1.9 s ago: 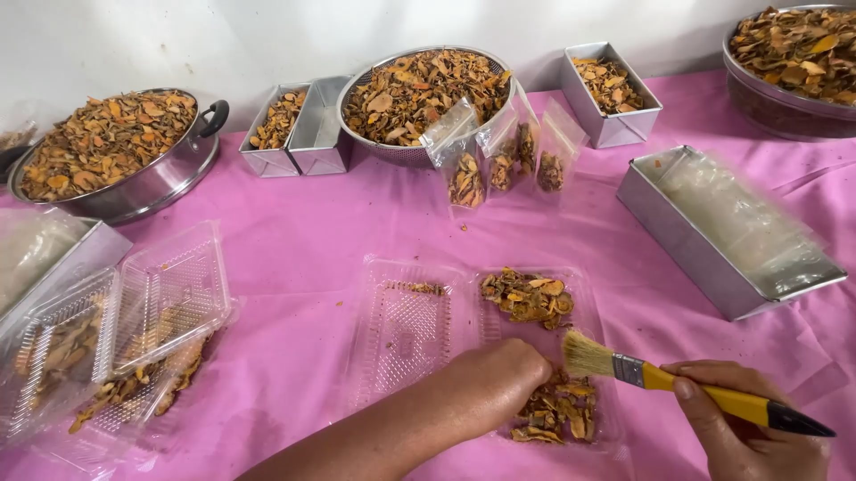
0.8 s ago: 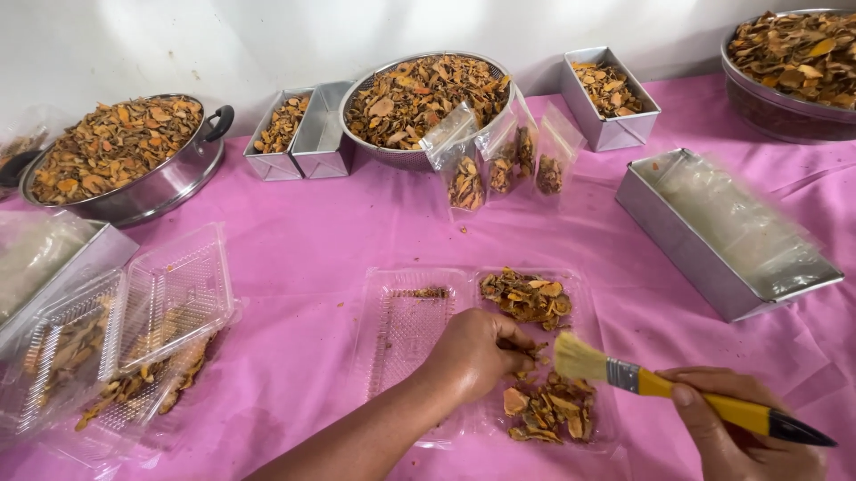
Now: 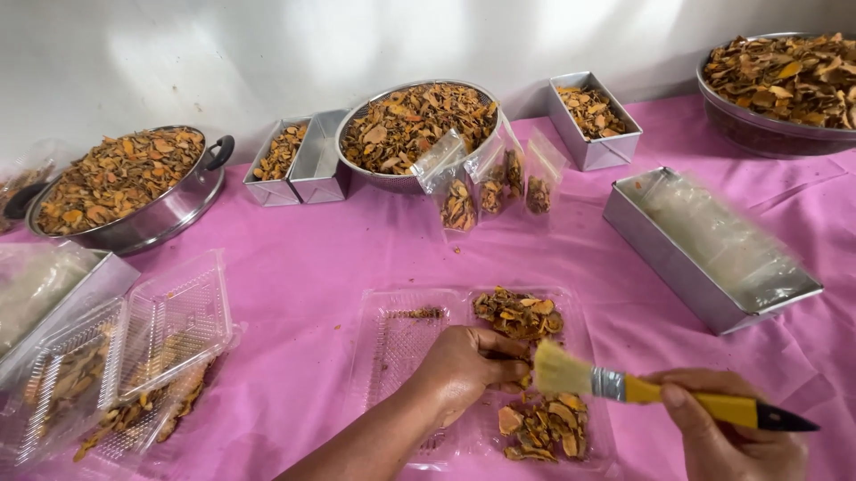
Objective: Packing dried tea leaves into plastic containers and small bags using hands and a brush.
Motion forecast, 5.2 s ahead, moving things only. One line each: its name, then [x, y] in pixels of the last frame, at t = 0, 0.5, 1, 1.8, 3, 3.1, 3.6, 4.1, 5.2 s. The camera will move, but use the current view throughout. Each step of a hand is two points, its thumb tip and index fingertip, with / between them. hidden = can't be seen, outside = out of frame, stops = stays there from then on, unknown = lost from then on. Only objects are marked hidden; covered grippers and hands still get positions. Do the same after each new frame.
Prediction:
yellow-handled paintbrush: [661, 394] [636, 398] [657, 386] [690, 380] [597, 368] [580, 348] [587, 310] [651, 351] [662, 342]
open clear plastic clamshell container: [471, 378] [471, 378] [471, 378] [471, 378] [471, 378] [471, 378] [471, 378] [490, 352] [475, 344]
pinch of dried tea leaves: [526, 373] [521, 372] [518, 373] [508, 334] hidden hidden hidden hidden hidden
left hand: [530, 373]/[531, 351] [529, 373]/[532, 356] [521, 372]/[530, 352] [506, 331]/[513, 320] [411, 332]/[485, 280] [385, 326]/[441, 267] [428, 333]/[412, 306] [490, 403]/[520, 375] [565, 377]/[557, 392]
right hand: [664, 382]/[664, 379] [636, 401]/[625, 392] [656, 380]/[649, 371] [699, 366]/[694, 365] [593, 381]/[579, 369] [574, 362]/[563, 345] [585, 329]/[574, 314] [649, 361]/[648, 341] [656, 349]/[656, 335]

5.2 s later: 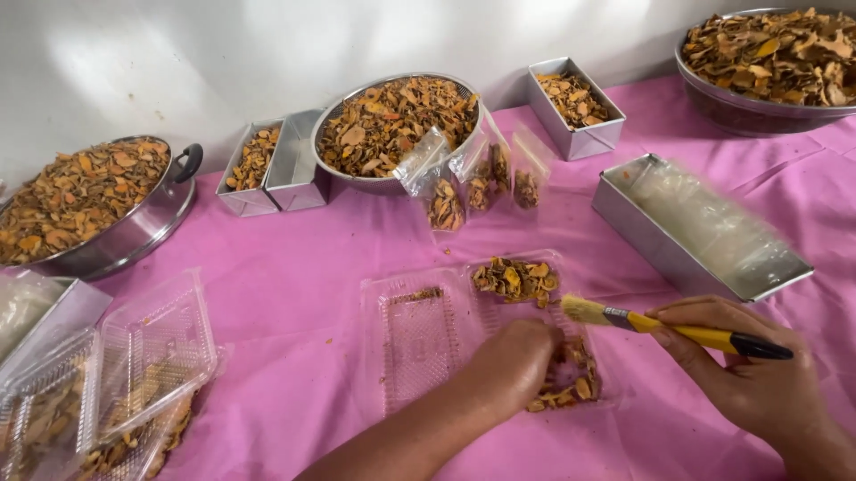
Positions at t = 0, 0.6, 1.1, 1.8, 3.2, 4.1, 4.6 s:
yellow-handled paintbrush: [666, 327] [636, 303] [630, 296] [598, 295] [594, 291] [604, 277] [610, 293]
pinch of dried tea leaves: hidden [527, 328] [518, 327] [507, 329] [493, 312] [499, 322] [496, 320]
left hand: [568, 368]/[561, 384] [517, 334]/[530, 322] [514, 330]/[526, 316] [503, 332]/[519, 321] [503, 310]/[505, 299] [494, 322]/[508, 310] [504, 317]/[512, 308]
right hand: [661, 334]/[660, 320] [629, 307]/[624, 296] [638, 289]/[630, 287] [593, 281]/[590, 290] [586, 279]/[585, 286] [612, 272]/[605, 270] [604, 285]/[600, 285]

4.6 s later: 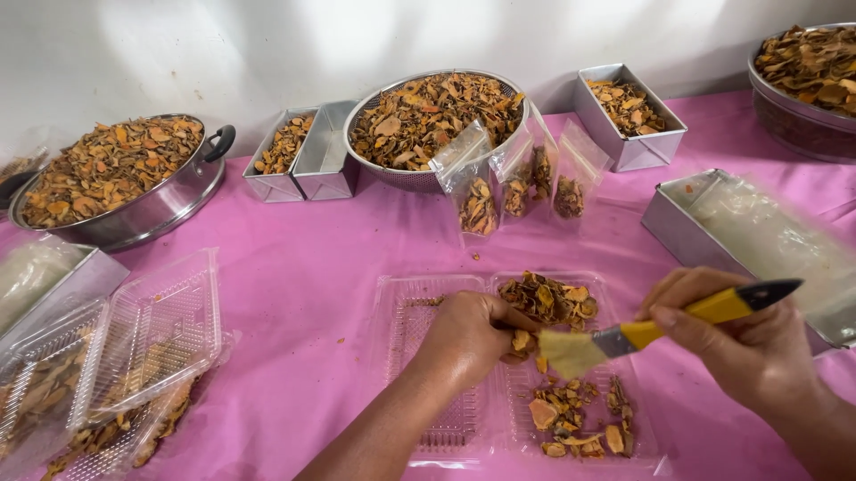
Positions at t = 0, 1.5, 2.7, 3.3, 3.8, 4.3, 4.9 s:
yellow-handled paintbrush: [662, 327] [641, 317] [655, 265] [661, 261] [659, 261] [664, 260] [673, 264]
pinch of dried tea leaves: [522, 343] [508, 308] hidden hidden hidden hidden hidden
left hand: [530, 341]/[541, 331] [517, 308]/[519, 291] [494, 282]/[511, 282] [504, 278]/[511, 279] [484, 279]/[505, 281] [536, 306]/[528, 316] [537, 341]/[556, 315]
right hand: [656, 317]/[651, 316] [641, 319]/[641, 303] [647, 261]/[652, 262] [652, 258]/[659, 256] [651, 256]/[657, 257] [652, 253]/[660, 257] [663, 256]/[670, 257]

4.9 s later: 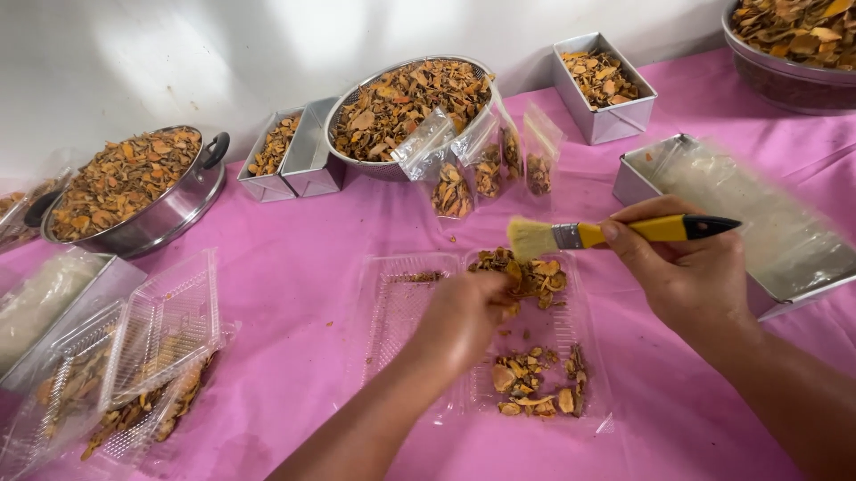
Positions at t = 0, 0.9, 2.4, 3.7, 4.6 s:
yellow-handled paintbrush: [618, 232] [601, 252] [594, 288] [573, 298] [571, 300]
left hand: [499, 314]/[520, 289] [485, 275]/[477, 255] [489, 373]/[503, 370] [518, 392]/[524, 410] [527, 399]/[540, 412]
right hand: [607, 226]/[615, 226] [589, 247]/[594, 247] [584, 291]/[581, 283] [565, 296]/[567, 294] [564, 299]/[567, 297]

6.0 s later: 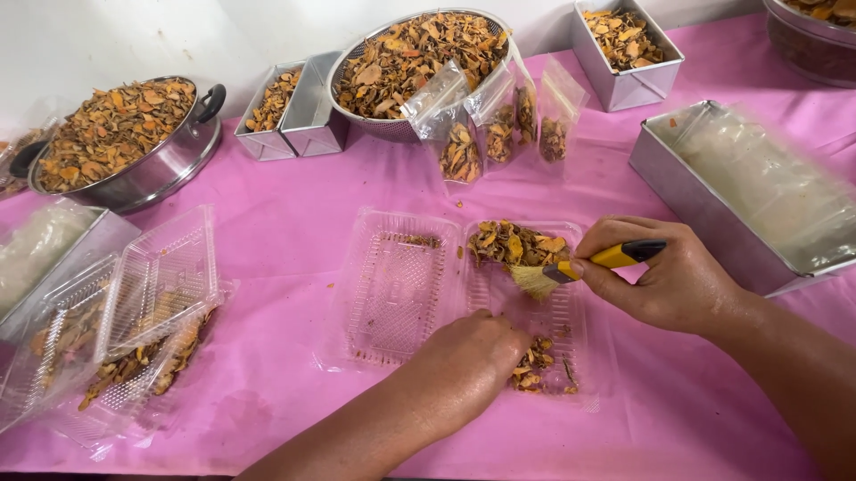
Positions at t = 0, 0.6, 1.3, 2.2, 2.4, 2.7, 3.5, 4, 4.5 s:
yellow-handled paintbrush: [586, 265] [587, 266] [609, 254] [608, 255] [626, 228] [617, 240] [601, 248] [645, 198] [643, 197]
pinch of dried tea leaves: hidden hidden [490, 307] [500, 307] [501, 299] [493, 283] [478, 241] hidden hidden
left hand: [486, 361]/[501, 374] [485, 368]/[497, 374] [495, 297]/[495, 288] [504, 296]/[503, 287] [501, 293]/[490, 282] [490, 282]/[484, 267] [485, 254]/[479, 240] [500, 237]/[504, 238] [502, 248]/[520, 246]
right hand: [578, 265]/[578, 268] [576, 265]/[579, 265] [608, 254]/[606, 236] [602, 240]/[598, 242] [635, 209]/[634, 207] [623, 217]/[623, 217] [599, 243]/[596, 238] [640, 184]/[644, 190] [637, 184]/[642, 189]

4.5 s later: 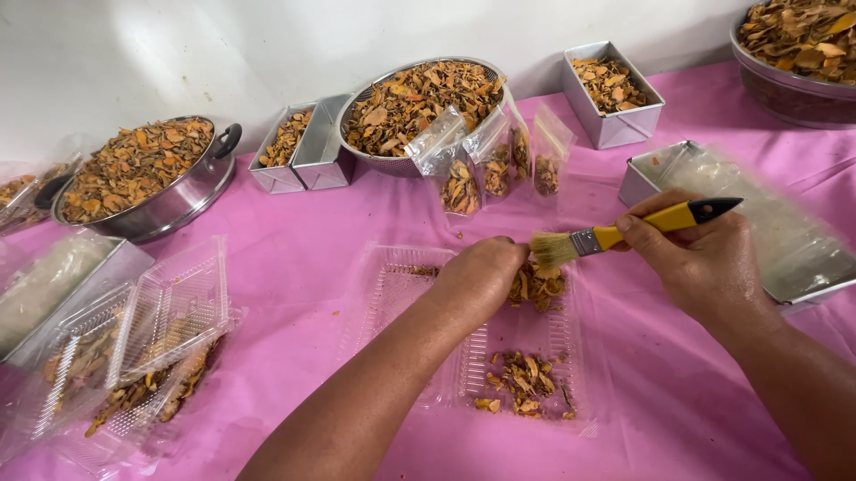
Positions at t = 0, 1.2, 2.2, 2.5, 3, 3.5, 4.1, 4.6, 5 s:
yellow-handled paintbrush: [629, 231] [616, 269] [610, 264] [624, 243] [647, 222] [648, 223] [592, 293] stops
open clear plastic clamshell container: [464, 329] [464, 329] [464, 329] [464, 329] [464, 329] [464, 329] [464, 329] [464, 351] [462, 354]
left hand: [500, 278]/[516, 276] [508, 325]/[509, 308] [493, 304]/[495, 296] [489, 280]/[484, 268] [519, 279]/[527, 285] [507, 275]/[527, 278] [474, 364]/[504, 328] [487, 409]/[496, 406] [520, 406]/[546, 398]
right hand: [622, 219]/[628, 223] [617, 264]/[615, 257] [607, 251]/[608, 251] [617, 235]/[620, 233] [641, 203]/[644, 211] [641, 203]/[645, 211] [584, 289]/[586, 295] [582, 281]/[585, 294] [582, 282]/[584, 294]

